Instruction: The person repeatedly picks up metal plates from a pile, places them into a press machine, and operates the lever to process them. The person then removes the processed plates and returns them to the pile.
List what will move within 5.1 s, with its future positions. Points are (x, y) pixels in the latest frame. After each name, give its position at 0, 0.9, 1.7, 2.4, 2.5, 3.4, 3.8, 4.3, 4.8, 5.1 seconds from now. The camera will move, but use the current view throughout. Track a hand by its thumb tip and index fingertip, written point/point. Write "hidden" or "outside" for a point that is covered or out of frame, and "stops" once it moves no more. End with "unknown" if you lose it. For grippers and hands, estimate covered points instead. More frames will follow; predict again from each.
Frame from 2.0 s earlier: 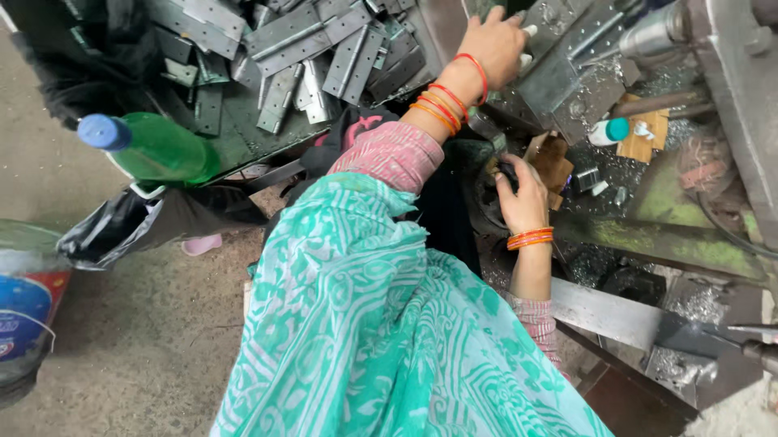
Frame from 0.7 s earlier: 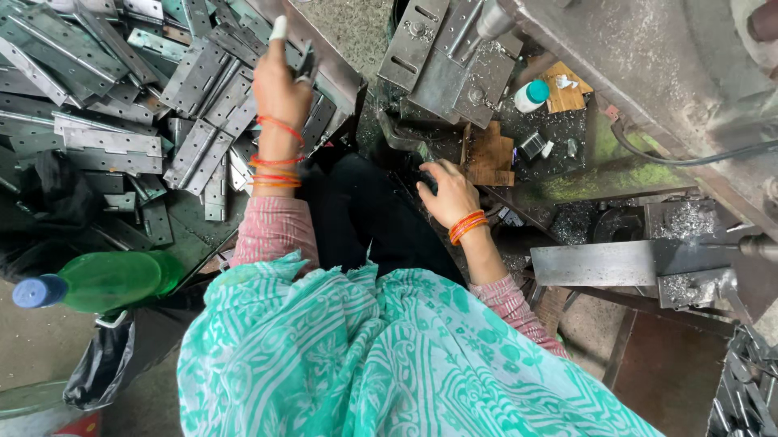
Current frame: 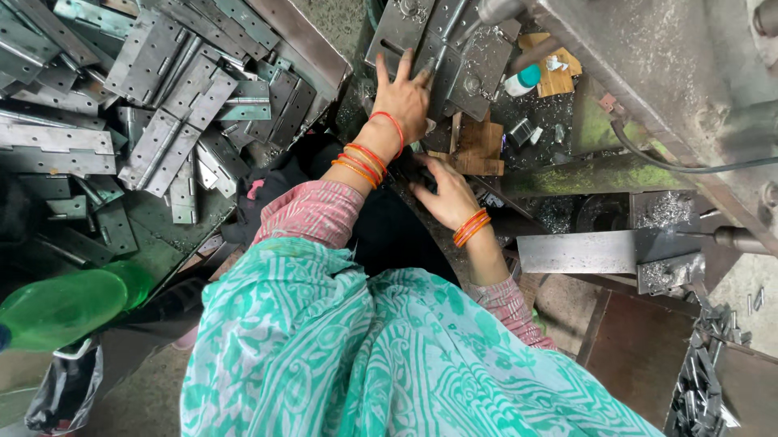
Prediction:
steel hinge plate: (438, 70) (445, 57) (447, 33) (455, 20) (452, 20) (440, 41) (429, 66) (452, 89) (438, 72) (437, 68)
bent press lever with black handle: (419, 158) (413, 175) (412, 164) (410, 162) (412, 160) (411, 161) (411, 156) (422, 166) stops
left hand: (431, 126)/(426, 77) (426, 93)/(428, 78) (430, 73)/(430, 60) (438, 72)/(437, 48) (437, 65)/(438, 36) (420, 93)/(417, 79) (406, 109)/(410, 86) (435, 65)/(434, 58) (423, 113)/(417, 80) (427, 109)/(426, 78)
right hand: (412, 186)/(418, 154) (412, 197)/(412, 179) (417, 188)/(412, 174) (415, 186)/(409, 173) (422, 185)/(417, 171) (415, 181)/(407, 169) (411, 177)/(407, 163) (466, 126)/(480, 112) (435, 123)/(436, 99) (422, 177)/(431, 149)

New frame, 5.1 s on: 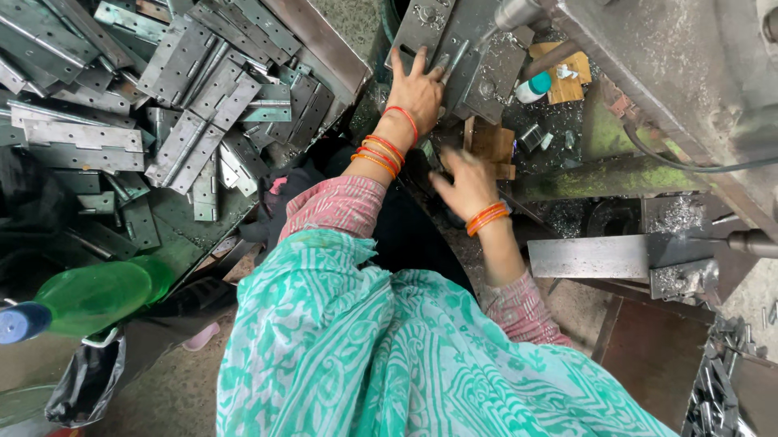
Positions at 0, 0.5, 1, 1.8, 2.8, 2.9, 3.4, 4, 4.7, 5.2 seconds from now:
steel hinge plate: (453, 68) (462, 58) (465, 41) (468, 21) (474, 17) (471, 16) (467, 11) stops
steel hinge plate: (185, 152) (185, 152) (185, 152) (185, 152) (185, 152) (185, 152) (185, 152) (185, 152) (168, 124) (176, 132)
bent press lever with black handle: (434, 161) (427, 174) (422, 179) (425, 162) (424, 171) (417, 180) (416, 162) (410, 161) (438, 153) (439, 150)
left hand: (441, 109)/(441, 78) (442, 94)/(439, 81) (443, 80)/(441, 70) (441, 67)/(456, 36) (458, 59)/(452, 39) (458, 57)/(454, 30) (397, 71)/(385, 43) (216, 158)/(197, 126) (210, 151)/(183, 135) (190, 154)/(167, 133)
right hand: (435, 177)/(445, 150) (423, 199)/(424, 178) (411, 208)/(412, 193) (428, 187)/(422, 173) (421, 197)/(414, 186) (414, 204)/(408, 193) (428, 184)/(423, 167) (417, 178)/(417, 162) (429, 181)/(431, 165) (428, 179)/(430, 164)

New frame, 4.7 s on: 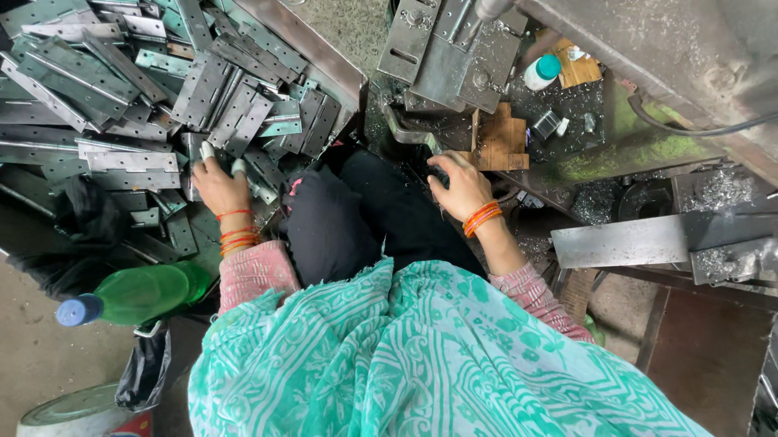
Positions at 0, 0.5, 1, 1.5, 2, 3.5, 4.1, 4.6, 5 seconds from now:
steel hinge plate: (202, 153) (209, 159) (424, 63) (448, 58) (454, 47) (452, 35) (463, 21) (445, 39) (435, 74)
bent press lever with black handle: (434, 151) (435, 148) (434, 151) (428, 152) (427, 181) (422, 179) (425, 177) (421, 166) (425, 161)
left hand: (238, 173)/(214, 161) (221, 177)/(201, 161) (431, 124)/(437, 79) (424, 115)/(446, 77) (432, 102)/(445, 69) (440, 79)/(441, 52) (453, 58)/(448, 35) (427, 89)/(423, 78) (421, 113)/(423, 87)
right hand: (431, 178)/(432, 163) (430, 177)/(431, 162) (428, 181)/(431, 163) (425, 189)/(435, 148) (420, 216)/(424, 194) (412, 204)/(419, 191) (412, 210)/(419, 199) (417, 183)/(424, 178) (417, 181)/(425, 172)

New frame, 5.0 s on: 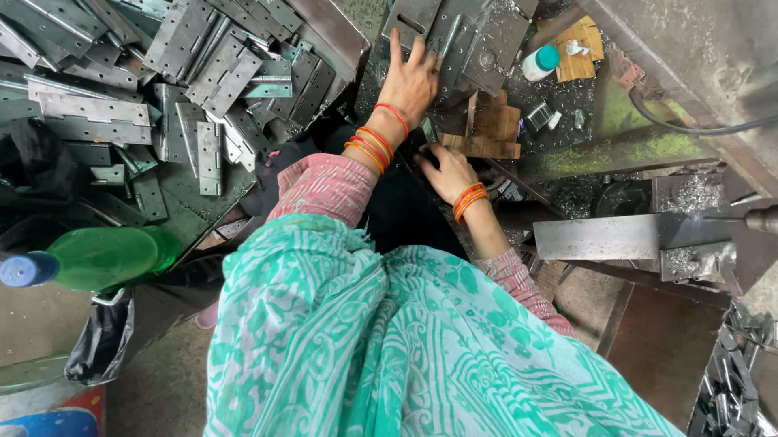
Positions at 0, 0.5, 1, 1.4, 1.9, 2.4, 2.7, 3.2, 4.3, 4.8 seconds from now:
steel hinge plate: (447, 46) (474, 76) (456, 56) (459, 39) (464, 38) (462, 16) (462, 10) (471, 8) outside outside
bent press lever with black handle: (429, 136) (437, 144) (437, 144) (437, 144) (433, 151) (426, 155) (431, 138) (429, 157) (428, 125) (431, 124)
left hand: (429, 86)/(434, 59) (450, 58)/(447, 49) (439, 53)/(434, 18) (439, 84)/(446, 51) (434, 72)/(441, 52) (443, 52)/(445, 36) (446, 48)/(446, 36) (455, 49)/(460, 19) (275, 77)/(254, 44) (229, 182)/(200, 153)
right hand: (419, 157)/(426, 149) (470, 118)/(490, 94) (471, 98)/(475, 81) (443, 150)/(457, 124) (430, 179)/(437, 156) (418, 187)/(419, 170) (434, 171)/(438, 152) (423, 183)/(423, 170) (428, 152)/(431, 137) (425, 153)/(433, 135)

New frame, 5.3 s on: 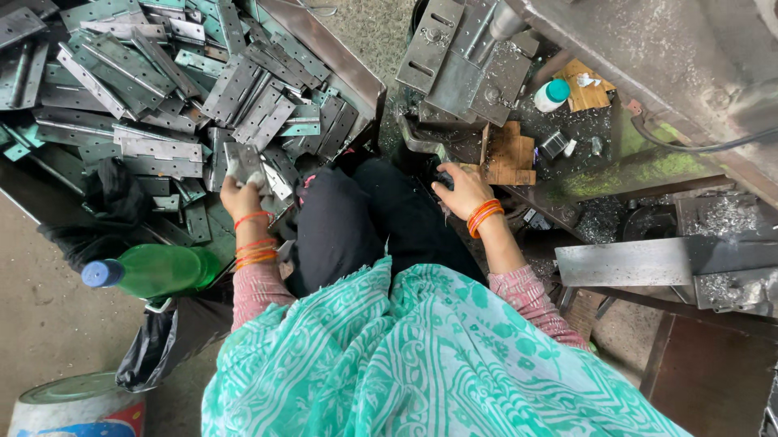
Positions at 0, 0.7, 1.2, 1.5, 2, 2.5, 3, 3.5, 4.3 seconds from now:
steel hinge plate: (243, 164) (457, 69) (455, 64) (462, 61) (459, 56) (463, 48) (464, 51) (468, 42) (463, 39)
bent press lever with black handle: (440, 155) (440, 156) (430, 185) (440, 173) (435, 184) (428, 187) (432, 173) stops
left hand: (258, 177)/(236, 160) (443, 118)/(439, 108) (446, 112)/(459, 91) (453, 107)/(453, 76) (448, 94)/(453, 70) (454, 82)/(460, 61) (461, 87)/(460, 63) (461, 77)/(460, 55) (462, 78)/(456, 70)
right hand: (434, 186)/(441, 169) (431, 187)/(438, 168) (421, 211)/(424, 194) (436, 198)/(440, 180) (423, 214)/(431, 203) (416, 208)/(423, 199) (429, 190)/(437, 183) (428, 194)/(430, 189) (418, 202)/(428, 195)

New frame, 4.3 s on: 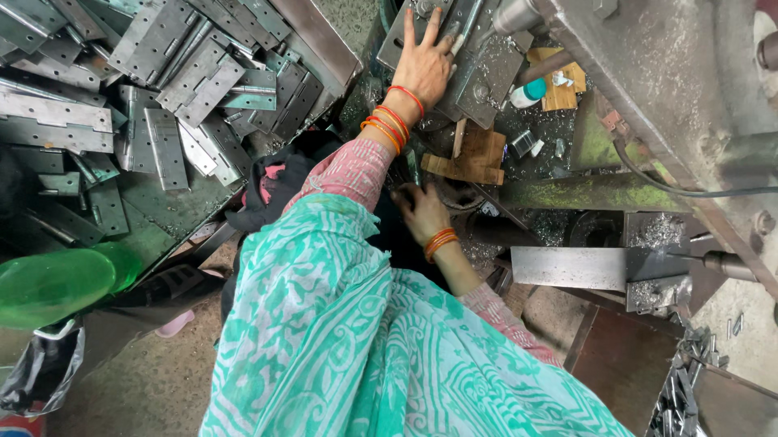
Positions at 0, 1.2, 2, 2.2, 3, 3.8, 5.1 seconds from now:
steel hinge plate: (467, 24) (467, 29) (447, 74) (451, 91) (448, 74) (458, 60) (472, 42)
left hand: (453, 66)/(446, 55) (451, 73)/(452, 45) (428, 100)/(423, 91) (434, 100)/(442, 77) (430, 123)/(434, 86) (436, 95)/(434, 86) (450, 89)/(447, 72)
right hand: (397, 197)/(406, 190) (411, 187)/(412, 180) (408, 175)/(410, 164) (444, 156)/(452, 138) (441, 137)/(445, 104) (420, 193)/(424, 177) (417, 199)/(414, 185)

